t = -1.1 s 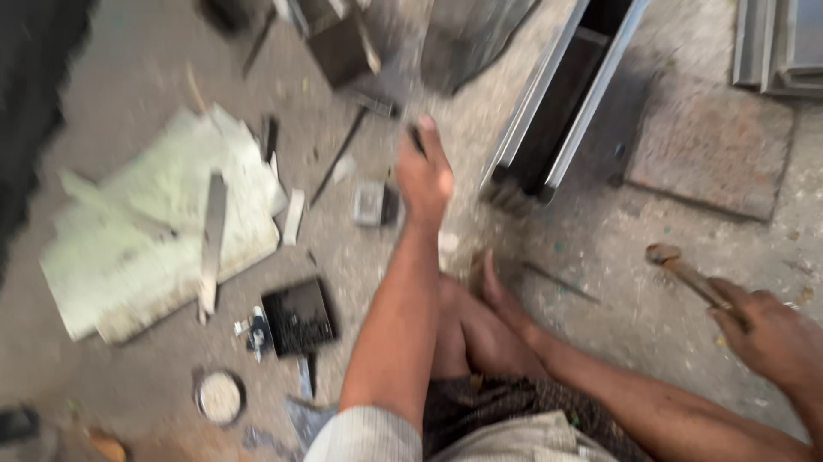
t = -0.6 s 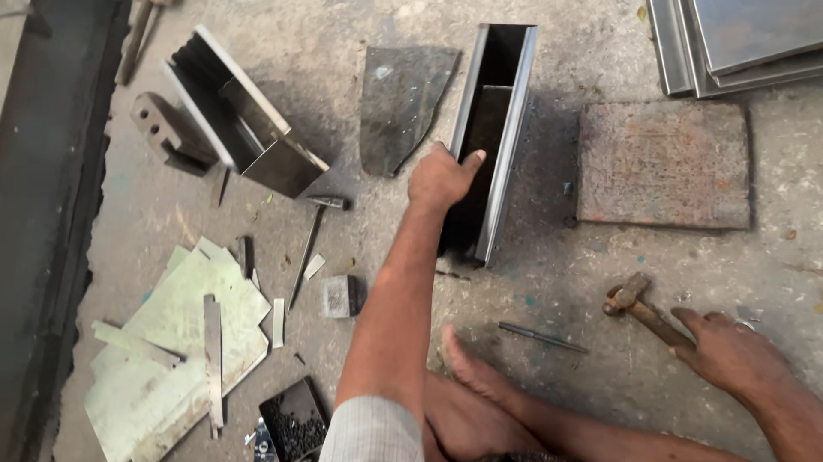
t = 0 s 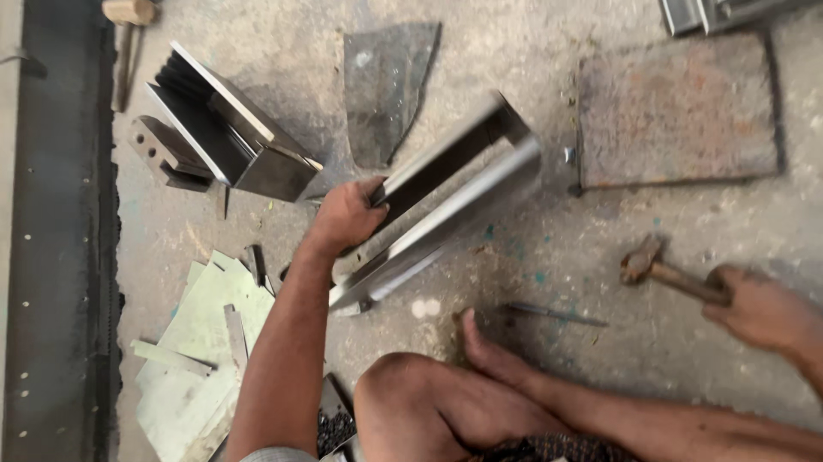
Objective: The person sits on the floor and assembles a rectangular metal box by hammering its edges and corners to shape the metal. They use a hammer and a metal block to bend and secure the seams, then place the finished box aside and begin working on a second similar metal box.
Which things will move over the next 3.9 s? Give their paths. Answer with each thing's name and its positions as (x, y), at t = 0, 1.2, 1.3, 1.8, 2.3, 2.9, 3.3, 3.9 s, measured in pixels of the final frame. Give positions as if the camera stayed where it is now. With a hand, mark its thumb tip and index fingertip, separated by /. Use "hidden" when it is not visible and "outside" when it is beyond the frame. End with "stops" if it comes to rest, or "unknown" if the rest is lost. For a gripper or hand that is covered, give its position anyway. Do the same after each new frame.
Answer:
narrow steel box with a ribbed end: (431, 205) (452, 196) (449, 194) (460, 191) (464, 198) (469, 196) (462, 195) (462, 193)
ball-peen hammer with wooden handle: (694, 286) (651, 201) (647, 207) (668, 259) (656, 268) (641, 327) (625, 314) (628, 299)
left hand: (386, 208)/(386, 183) (534, 158)/(516, 166) (535, 158)/(517, 164) (551, 170)/(518, 164) (553, 175)/(519, 164) (549, 199)/(520, 201) (548, 203)/(525, 213) (548, 201)/(524, 211)
right hand: (711, 308)/(722, 288) (645, 236)/(667, 197) (637, 240)/(652, 208) (659, 236)/(676, 205) (623, 241)/(643, 209) (632, 299)/(646, 267) (611, 301)/(635, 268) (625, 266)/(650, 235)

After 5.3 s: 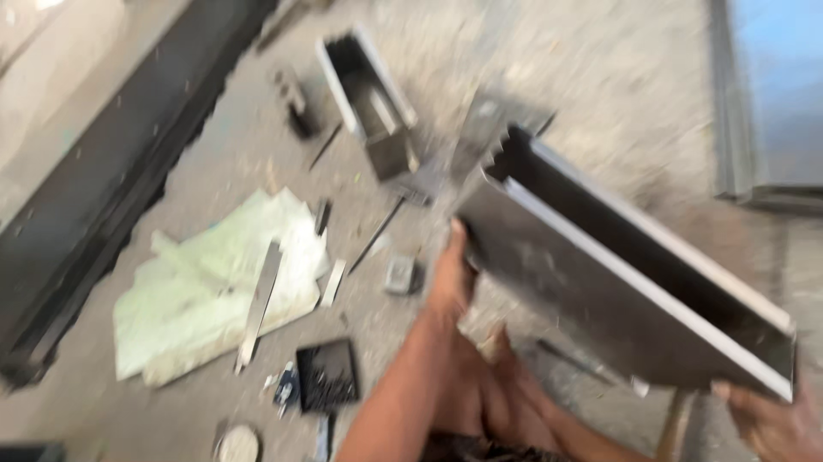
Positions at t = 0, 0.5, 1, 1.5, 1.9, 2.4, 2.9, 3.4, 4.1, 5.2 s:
narrow steel box with a ribbed end: (617, 269) (712, 204) (755, 178) (679, 166) (584, 198) (610, 193) (626, 187) (631, 186) (545, 152) (595, 242)
ball-peen hammer with wooden handle: (674, 426) (674, 426) (711, 354) (732, 366) (750, 390) (746, 361) (739, 349) (741, 329) (704, 406) (698, 388)
left hand: (453, 217)/(468, 220) (664, 145)/(635, 136) (690, 45)/(647, 62) (611, 91)/(595, 102) (527, 157)/(527, 158) (642, 110)/(633, 89) (642, 122)/(636, 112) (641, 132)/(632, 114) (517, 97)/(500, 86) (597, 319)/(581, 184)
right hand: (718, 382)/(744, 335) (769, 333)/(714, 279) (680, 332)/(715, 304) (698, 359)/(719, 345) (725, 397)/(723, 389) (734, 385)/(709, 352) (717, 303)/(657, 299) (714, 280)/(674, 292) (725, 425)/outside (685, 379)/(700, 366)

